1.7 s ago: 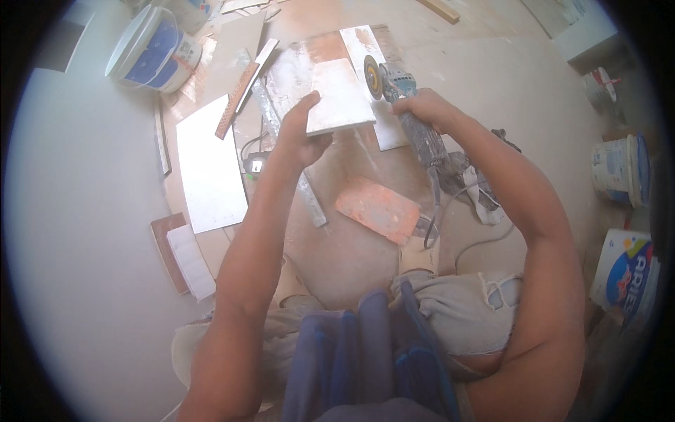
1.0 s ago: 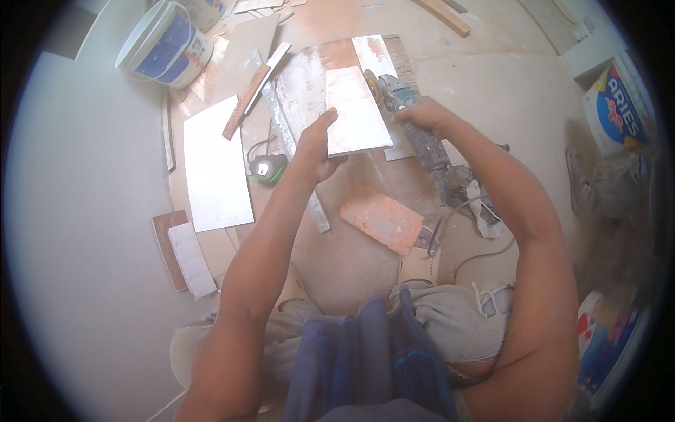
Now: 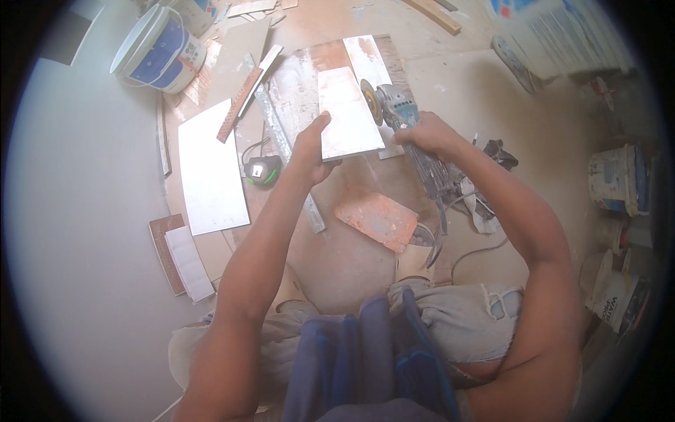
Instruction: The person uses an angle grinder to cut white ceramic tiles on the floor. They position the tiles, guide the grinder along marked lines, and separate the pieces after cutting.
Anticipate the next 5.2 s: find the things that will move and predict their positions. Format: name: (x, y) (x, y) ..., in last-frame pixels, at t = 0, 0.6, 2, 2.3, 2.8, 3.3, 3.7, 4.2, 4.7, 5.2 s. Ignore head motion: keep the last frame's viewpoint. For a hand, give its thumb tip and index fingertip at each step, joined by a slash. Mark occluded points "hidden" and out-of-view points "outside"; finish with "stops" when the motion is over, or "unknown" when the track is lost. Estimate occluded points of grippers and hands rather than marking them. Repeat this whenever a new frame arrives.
angle grinder: (415, 137) (421, 146) (416, 129) (404, 127) (411, 130) (421, 142) (426, 157) (438, 160) (437, 143) (440, 127)
white ceramic tile strip: (346, 110) (348, 109) (348, 101) (346, 110) (349, 110) (348, 110) (345, 112) (347, 107) (350, 106) (343, 135)
left hand: (329, 116)/(336, 116) (330, 114)/(335, 114) (320, 108)/(327, 105) (323, 119)/(334, 117) (329, 119)/(338, 118) (322, 113)/(334, 113) (323, 113)/(334, 113) (321, 107)/(334, 109) (322, 103)/(331, 104) (327, 161)/(323, 175)
right hand: (397, 140)/(402, 135) (405, 153)/(411, 146) (398, 128)/(403, 124) (387, 127)/(395, 120) (397, 131)/(403, 126) (404, 151)/(410, 134) (408, 164)/(415, 137) (421, 163)/(427, 145) (421, 139)/(427, 136) (426, 120)/(433, 123)

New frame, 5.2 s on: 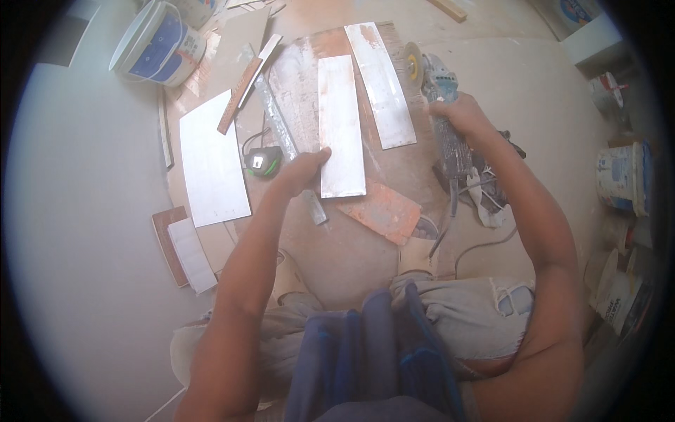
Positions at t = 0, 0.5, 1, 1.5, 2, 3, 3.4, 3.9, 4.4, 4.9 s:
angle grinder: (445, 116) (460, 94) (462, 73) (472, 76) (473, 75) (471, 87) (472, 84) (469, 83) (466, 80) (465, 73)
white ceramic tile strip: (341, 124) (344, 118) (341, 102) (341, 102) (341, 102) (341, 102) (341, 102) (317, 131) (279, 150) (267, 127)
white ceramic tile strip: (384, 84) (384, 84) (379, 79) (387, 72) (269, 54) (298, 105) (324, 125) (298, 122) (262, 132) (262, 131)
left hand: (328, 151)/(325, 165) (331, 152)/(319, 157) (397, 144)/(410, 130) (401, 125)/(415, 105) (233, 6)/(210, 7) (314, 72)/(283, 84) (344, 104)/(302, 101) (317, 101)/(286, 98) (280, 109)/(244, 106) (373, 223)/(384, 189)
right hand: (429, 109)/(438, 112) (446, 82)/(447, 86) (454, 59)/(453, 67) (464, 60)/(461, 64) (466, 59)/(465, 63) (463, 68)/(462, 79) (466, 66)/(463, 79) (462, 63)/(458, 75) (455, 58)/(452, 66) (457, 52)/(452, 63)

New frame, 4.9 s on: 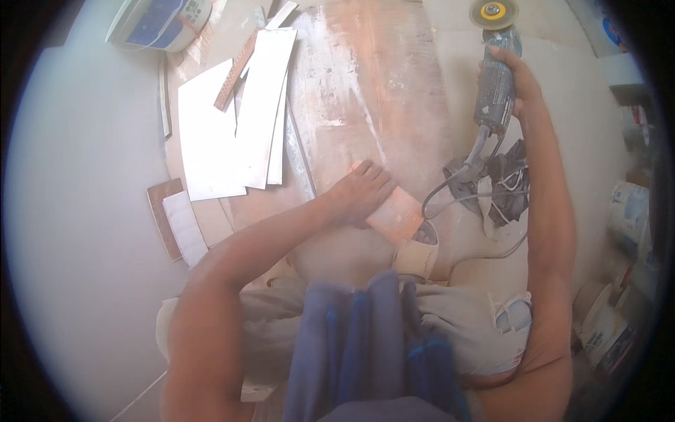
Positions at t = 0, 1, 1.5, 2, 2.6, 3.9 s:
angle grinder: (497, 72) (489, 78) (494, 88) (492, 90) (488, 85) (487, 83)
white ceramic tile strip: (262, 108) (267, 100) (319, 82) (351, 97) (346, 100) (349, 49)
orange brick: (386, 206) (357, 64) stops
left hand: (372, 218)/(388, 183) (283, 106)/(250, 97) (336, 74)/(302, 67) (375, 88)/(329, 81) (341, 117)/(340, 128) (334, 61)/(361, 51)
right hand: (492, 48)/(484, 58) (482, 56)/(477, 66) (488, 65)/(483, 75) (485, 66)/(481, 78) (480, 61)/(477, 72) (479, 61)/(477, 70)

